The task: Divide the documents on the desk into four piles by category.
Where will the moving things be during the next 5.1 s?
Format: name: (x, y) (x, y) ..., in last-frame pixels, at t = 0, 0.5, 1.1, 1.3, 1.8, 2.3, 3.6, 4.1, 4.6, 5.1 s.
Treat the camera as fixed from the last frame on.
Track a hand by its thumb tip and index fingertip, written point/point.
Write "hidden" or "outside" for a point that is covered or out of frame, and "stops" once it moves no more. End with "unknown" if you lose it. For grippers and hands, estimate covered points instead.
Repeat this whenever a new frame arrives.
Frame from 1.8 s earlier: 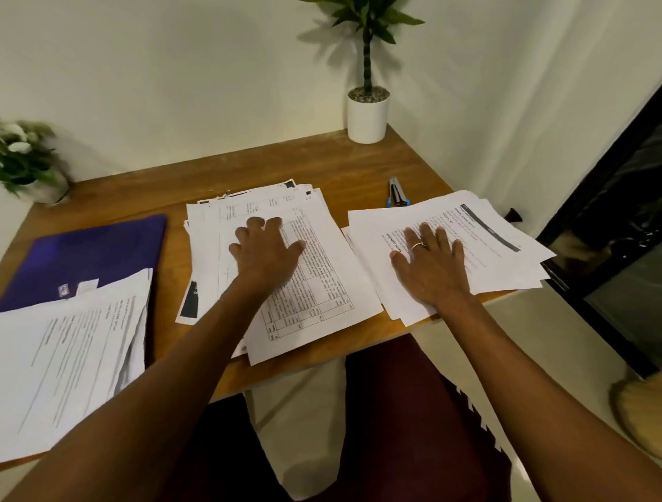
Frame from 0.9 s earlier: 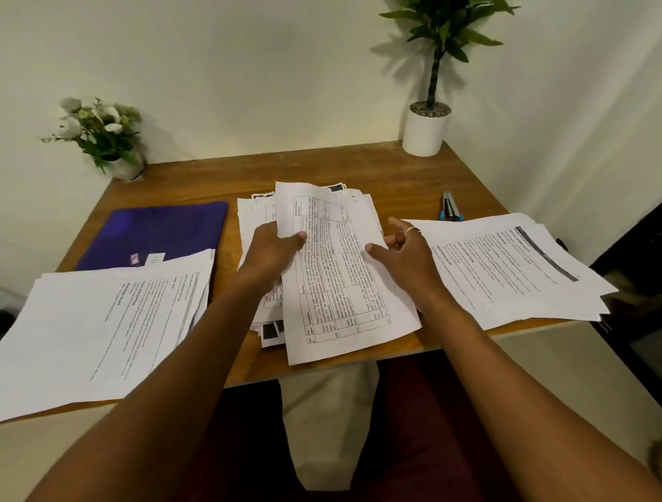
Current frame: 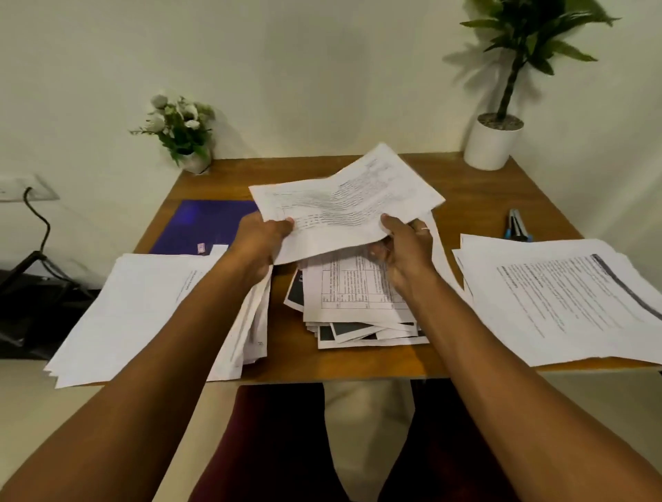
white sheet with printed table: (346, 207) (245, 206) (239, 206) (244, 207) (244, 207) (244, 207) hidden hidden hidden hidden
white sheet with printed table: (357, 282) (357, 282) (357, 282) (365, 249) (409, 242) (419, 197) (242, 199) (239, 203) stops
white sheet with printed table: hidden hidden hidden hidden (326, 219) (326, 219) (326, 219) (369, 255) (374, 255) (405, 219)
left hand: (293, 220)/(287, 210) (205, 220)/(204, 197) (291, 214)/(285, 203) (351, 256)/(327, 250) (360, 257)/(333, 236) (343, 239)/(334, 226) (191, 229)/(189, 220) (233, 221)/(215, 188) (335, 241)/(328, 226) (360, 240)/(337, 232)
right hand: (378, 220)/(389, 210) (350, 253)/(352, 238) (376, 254)/(409, 232) (389, 255)/(424, 227) (432, 229)/(440, 232) (419, 233)/(428, 217) (369, 240)/(369, 229) (382, 251)/(416, 227) (421, 251)/(436, 233) (465, 235)/(453, 233)

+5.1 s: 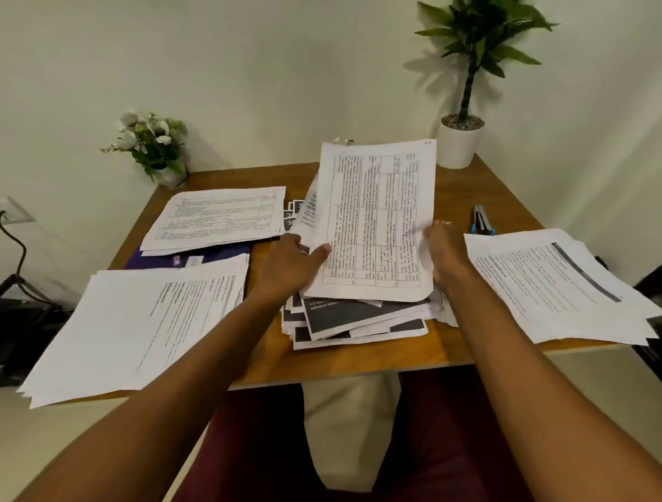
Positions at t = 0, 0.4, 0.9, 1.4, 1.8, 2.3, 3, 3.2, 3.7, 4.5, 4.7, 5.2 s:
white sheet with printed table: (372, 220) (374, 231) (361, 240) (334, 203) (280, 202) (218, 210) (210, 216) stops
black-banded sheet numbered 2939: (357, 314) (357, 314) (357, 314) (357, 314) (357, 314) (357, 314) (335, 252) (360, 255) (377, 236) (447, 201) (457, 193) (450, 188)
left hand: (329, 244)/(308, 237) (333, 253)/(330, 237) (314, 228)/(317, 242) (301, 246)/(301, 236) (222, 225)/(218, 221) (165, 232)/(156, 231) (316, 245)/(307, 232) (331, 257)/(319, 233) (308, 240)/(309, 250) (379, 276)/(360, 259) (375, 290)/(356, 264) (378, 289)/(355, 263)
right hand: (430, 233)/(418, 232) (424, 234)/(420, 233) (396, 229)/(397, 224) (350, 240)/(358, 221) (328, 235)/(336, 215) (310, 254)/(309, 232) (380, 245)/(386, 235) (380, 263)/(388, 245) (398, 246)/(429, 223) (457, 215)/(463, 208) (461, 198)/(469, 191) (467, 185)/(483, 181)

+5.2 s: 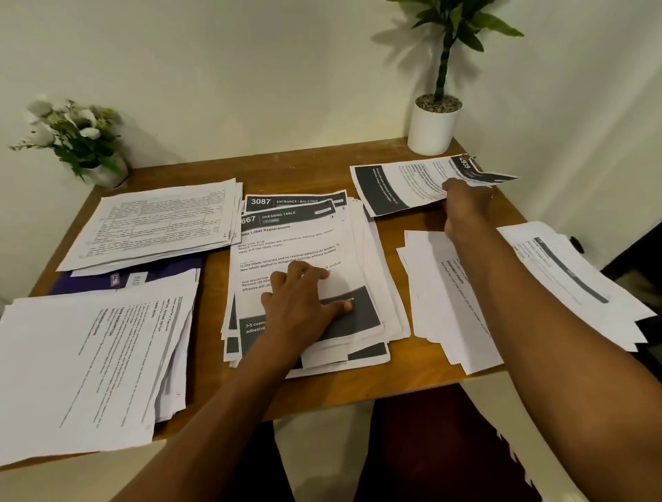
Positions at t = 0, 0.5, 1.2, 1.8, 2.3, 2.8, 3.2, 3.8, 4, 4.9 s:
black-banded sheet numbered 3667: (302, 274) (303, 282) (307, 272) (420, 207) (448, 185) (426, 184) (436, 192) (436, 192) (436, 192) hidden
black-banded sheet numbered 3087: (293, 201) (293, 201) (293, 201) (293, 201) (293, 201) (325, 264) (314, 249) (346, 241) (386, 213) (423, 179)
left hand: (349, 301)/(323, 271) (336, 291)/(317, 276) (293, 284)/(244, 263) (311, 287)/(275, 275) (314, 291)/(278, 270) (307, 294)/(268, 261) (257, 275)/(238, 238) (276, 261)/(276, 248) (284, 247)/(298, 254) (327, 299)/(291, 275)
right hand: (444, 177)/(461, 172) (335, 242)/(348, 223) (339, 238)/(343, 237) (429, 223)/(440, 205) (447, 194)/(459, 186) (417, 198)/(432, 189) (382, 232)/(385, 220) (375, 245)/(373, 242) (414, 228)/(413, 220) (417, 196)/(432, 188)

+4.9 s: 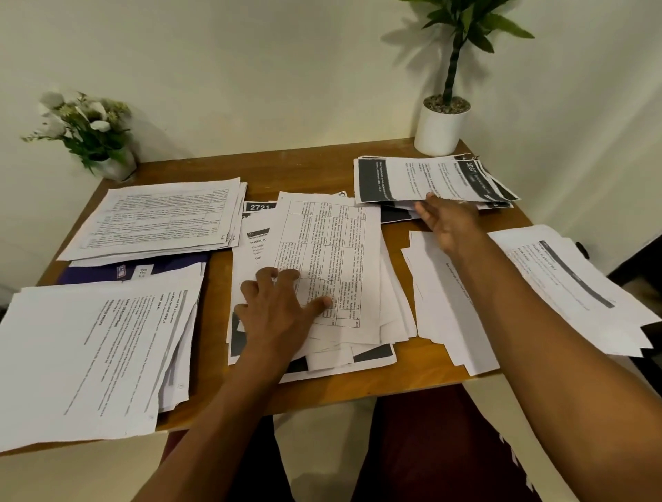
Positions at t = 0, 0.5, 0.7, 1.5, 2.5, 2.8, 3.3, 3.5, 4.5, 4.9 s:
white sheet with printed table: (323, 267) (318, 267) (321, 264) (289, 259) (273, 214) (196, 202) (149, 218) stops
text sheet with thin dark header: hidden hidden hidden (293, 291) (293, 291) (293, 291) (293, 291) (293, 291) (334, 249) (336, 259)
left hand: (331, 297)/(296, 272) (316, 289)/(266, 252) (280, 274)/(258, 240) (221, 239)/(219, 235) (216, 258)/(209, 238) (121, 232)/(114, 221) (69, 250)/(63, 243) (81, 240)/(39, 225) (295, 285)/(255, 250) (287, 269)/(273, 257)
right hand: (424, 196)/(438, 189) (380, 243)/(377, 248) (379, 238)/(379, 232) (353, 244)/(369, 228) (328, 227)/(333, 216) (279, 243)/(287, 223) (277, 265)/(282, 255) (303, 259)/(305, 256) (376, 250)/(374, 237) (383, 268)/(377, 250)

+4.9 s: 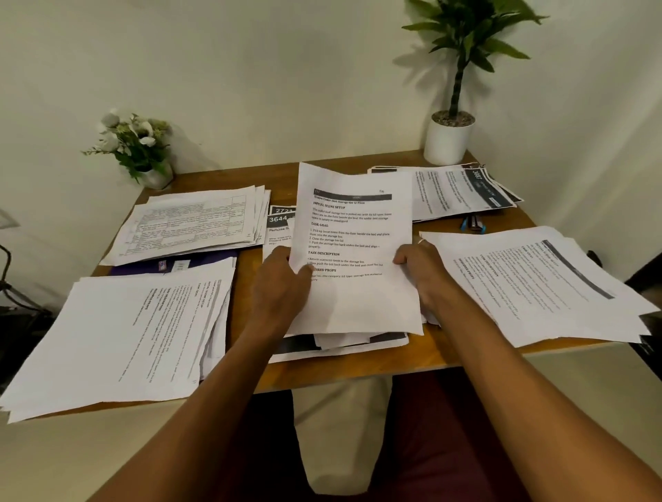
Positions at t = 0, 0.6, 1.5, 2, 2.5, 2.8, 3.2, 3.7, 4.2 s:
text sheet with thin dark header: (354, 250) (499, 258) (527, 280) (524, 287) (527, 282) stops
text sheet with thin dark header: hidden (351, 267) (351, 267) (351, 267) (363, 275) (344, 275) (337, 274) (336, 282) (328, 276)
left hand: (310, 261)/(297, 251) (410, 256)/(394, 235) (469, 284)/(450, 253) (455, 289)/(438, 258) (343, 274)/(309, 256) (316, 272)/(289, 242) (287, 263)/(290, 264) (287, 264)/(281, 244) (276, 257)/(266, 238)
right hand: (396, 261)/(390, 246) (540, 260)/(569, 241) (562, 295)/(601, 263) (477, 278)/(498, 253) (438, 260)/(444, 244) (372, 262)/(388, 234) (366, 250)/(385, 228) (375, 247)/(379, 244) (364, 246)/(384, 227)

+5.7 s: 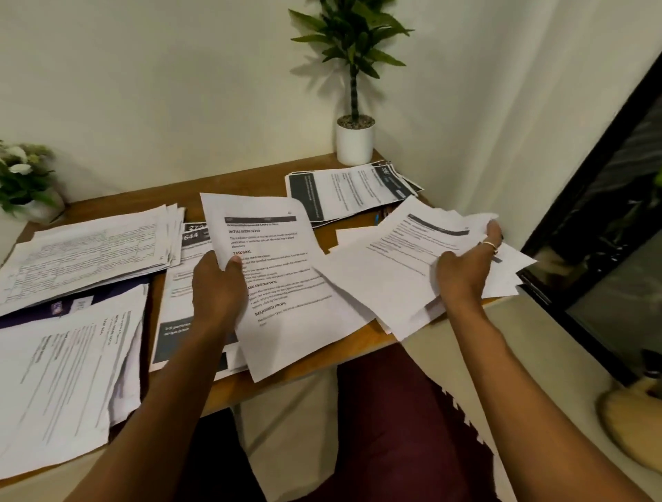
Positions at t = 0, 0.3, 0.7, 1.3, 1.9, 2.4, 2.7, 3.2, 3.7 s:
text sheet with thin dark header: (403, 259) (421, 264) (427, 261) (453, 251) hidden hidden hidden hidden hidden
text sheet with thin dark header: (279, 279) (290, 284) (283, 275) (336, 274) (405, 250) (416, 263) (430, 266) stops
black-banded sheet numbered 3644: (183, 290) (183, 290) (183, 290) (183, 290) (183, 290) (183, 290) (232, 290) (222, 295) (212, 284)
left hand: (233, 253)/(229, 247) (242, 256)/(237, 250) (233, 250)/(231, 242) (289, 235)/(292, 238) (318, 260)/(300, 240) (283, 274)/(272, 257) (303, 313)/(258, 279) (290, 308)/(266, 300) (284, 278)/(277, 286)
right hand: (451, 260)/(490, 222) (446, 277)/(482, 237) (393, 268)/(399, 248) (382, 226)/(371, 223) (463, 250)/(472, 209) (410, 264)/(413, 234) (366, 269)/(381, 248) (364, 270)/(380, 249) (336, 251)/(340, 250)

